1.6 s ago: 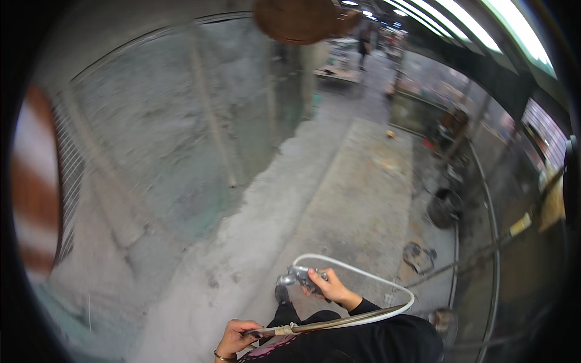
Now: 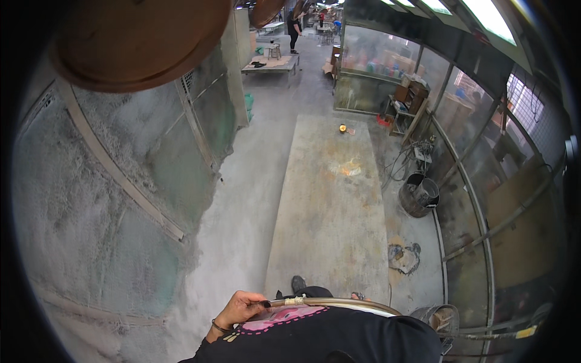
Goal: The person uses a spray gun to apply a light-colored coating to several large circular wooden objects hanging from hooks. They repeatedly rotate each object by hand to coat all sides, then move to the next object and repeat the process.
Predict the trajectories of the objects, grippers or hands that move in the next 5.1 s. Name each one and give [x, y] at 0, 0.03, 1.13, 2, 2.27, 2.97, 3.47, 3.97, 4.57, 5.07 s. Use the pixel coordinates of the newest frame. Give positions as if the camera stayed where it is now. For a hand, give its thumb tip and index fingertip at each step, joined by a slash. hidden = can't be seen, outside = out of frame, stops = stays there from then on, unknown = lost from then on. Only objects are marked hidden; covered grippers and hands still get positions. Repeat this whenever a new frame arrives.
paired white and tan spray hoses: [331, 302] [332, 298] [350, 258] [347, 256] [346, 255] [338, 259] [298, 272] [287, 273] [315, 277] [315, 280]
round wooden tabletop: [141, 36] [141, 36] [141, 36] [141, 36] [141, 36] [141, 36] [141, 36] [60, 62] [104, 41] [67, 81]
left hand: [265, 310]/[268, 310] [267, 302]/[271, 303] [294, 242]/[298, 246] [291, 244]/[295, 249] [289, 244]/[294, 249] [284, 252]/[289, 253] [112, 176]/[100, 162] [79, 89]/[68, 59] [139, 24]/[142, 2] [110, 48]/[106, 36]
right hand: [351, 298]/[358, 306] [352, 295]/[359, 304] [357, 264]/[363, 275] [358, 264]/[364, 274] [357, 263]/[364, 273] [356, 257]/[364, 265] [346, 243]/[353, 253] [335, 238]/[341, 248] [351, 266]/[356, 277] [350, 270]/[356, 280]

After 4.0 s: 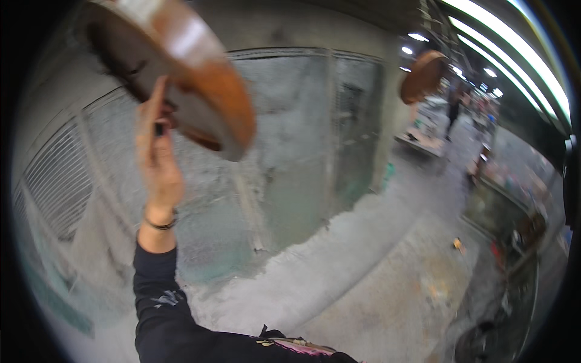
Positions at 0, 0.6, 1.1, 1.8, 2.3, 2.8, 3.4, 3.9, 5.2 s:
metal spray gun: hidden hidden hidden hidden [332, 339] [236, 297] [142, 293] [266, 214] hidden
paired white and tan spray hoses: [304, 345] outside outside outside outside [246, 353] outside outside hidden
round wooden tabletop: [168, 77] [228, 74] [190, 89] [144, 115] [65, 127] stops
left hand: [162, 132]/[165, 88] [253, 74]/[259, 48] [232, 81]/[232, 64] [201, 96]/[194, 79] [228, 336]/[241, 331] outside outside outside unknown
right hand: [367, 349]/[365, 360] outside outside outside [336, 332]/[331, 342] [245, 284]/[231, 294] [149, 282]/[132, 283] [284, 203]/[256, 208] unknown

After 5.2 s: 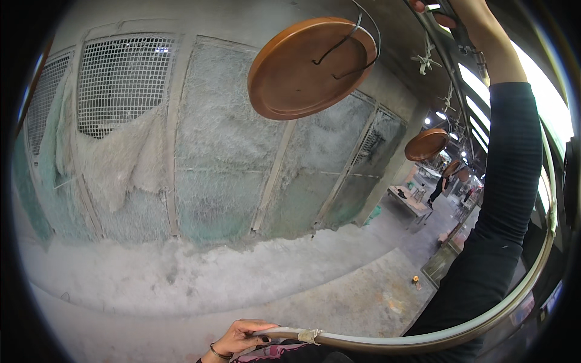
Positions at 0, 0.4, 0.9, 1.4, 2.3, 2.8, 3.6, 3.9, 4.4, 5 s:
metal spray gun: [451, 23] [204, 8] [238, 97] [315, 129] [348, 91] [379, 134] [314, 122] [333, 137] [341, 255] [313, 249]
paired white and tan spray hoses: [399, 345] outside [311, 323] [308, 307] [338, 313] [310, 342] [311, 327] [317, 302] [362, 276] [332, 257]
round wooden tabletop: [311, 68] [311, 68] [311, 68] [311, 68] [311, 68] [311, 68] [311, 68] [311, 68] [311, 68] [247, 42]
left hand: [267, 341]/[275, 322] [249, 360]/[252, 343] [216, 360]/[214, 344] [202, 345]/[199, 329] [216, 351]/[215, 338] [195, 357]/[194, 341] [208, 359]/[209, 345] [219, 341]/[224, 326] outside outside
right hand: outside [185, 16]/[225, 6] [234, 75]/[240, 102] [336, 127]/[308, 119] [338, 95]/[357, 96] [407, 150]/[375, 126] [331, 119]/[310, 127] [335, 136]/[328, 140] [350, 247]/[340, 256] [321, 243]/[313, 251]

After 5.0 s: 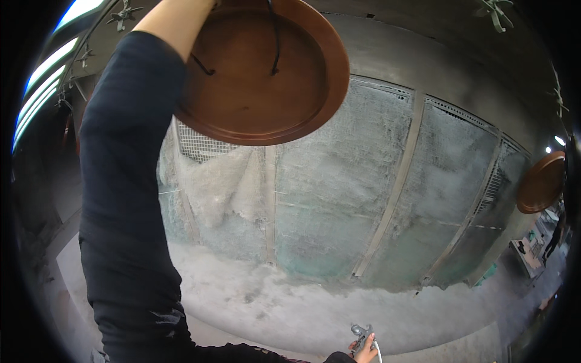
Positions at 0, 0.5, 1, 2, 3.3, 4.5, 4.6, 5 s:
metal spray gun: [361, 337] [351, 325] [343, 329] [421, 95] [44, 110] outside outside [310, 9]
paired white and tan spray hoses: [379, 354] [368, 342] [361, 347] [326, 344] [56, 263] [86, 260] [108, 274] [169, 294]
round wooden tabletop: [254, 68] [219, 98] [250, 114] [210, 97] stops
left hand: outside outside [232, 10]/[218, 13] [215, 340]/[224, 327] [143, 326]/[145, 329] [155, 306]/[160, 306] [160, 307]/[166, 308] [169, 306]/[171, 308]
right hand: [374, 333]/[361, 339] [362, 321]/[352, 326] [354, 325]/[343, 331] [454, 84]/[417, 98] [45, 111]/[51, 101] outside outside outside/[318, 21]

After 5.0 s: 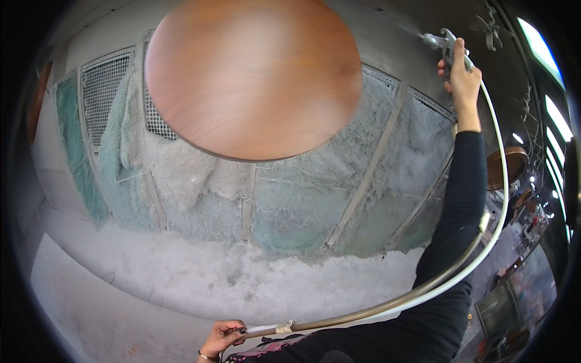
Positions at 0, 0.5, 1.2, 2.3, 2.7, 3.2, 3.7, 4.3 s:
metal spray gun: [449, 51] [419, 269] [29, 155] hidden outside outside outside [194, 55]
paired white and tan spray hoses: [381, 309] outside hidden hidden hidden outside outside outside
left hand: [242, 331]/[244, 332] [212, 340]/[212, 341] [167, 358]/[168, 358] [140, 347]/[142, 349] [139, 348]/[142, 350] [138, 347]/[141, 350] [140, 347]/[141, 349] [136, 350]/[140, 352]
right hand: [455, 42]/[443, 58] [446, 304]/[414, 260] [28, 196]/[37, 137] unknown

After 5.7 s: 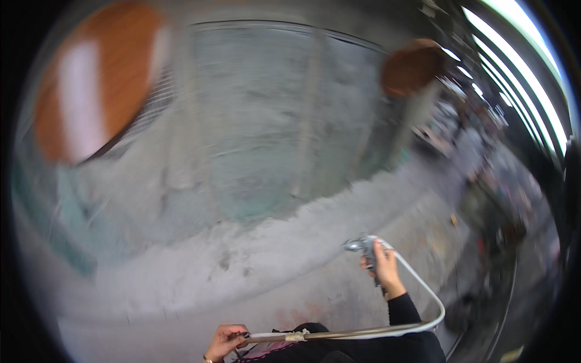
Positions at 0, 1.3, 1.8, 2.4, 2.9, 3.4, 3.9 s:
metal spray gun: [369, 251] [489, 74] [465, 47] [476, 92] [445, 99] [394, 132] [340, 151]
paired white and tan spray hoses: [359, 334] [446, 170] [437, 142] [460, 155] [457, 162] [430, 180] [393, 203]
left hand: [247, 334]/[247, 337] [366, 213]/[366, 214] [373, 190]/[375, 199] [401, 186]/[400, 188] [412, 193]/[411, 191] [416, 196]/[411, 197] [375, 237]/[372, 237]
right hand: [377, 239]/[367, 254] [490, 63]/[488, 69] [470, 38]/[463, 45] [483, 93]/[475, 89] [451, 95]/[443, 95] [399, 132]/[395, 130] [344, 150]/[340, 143]

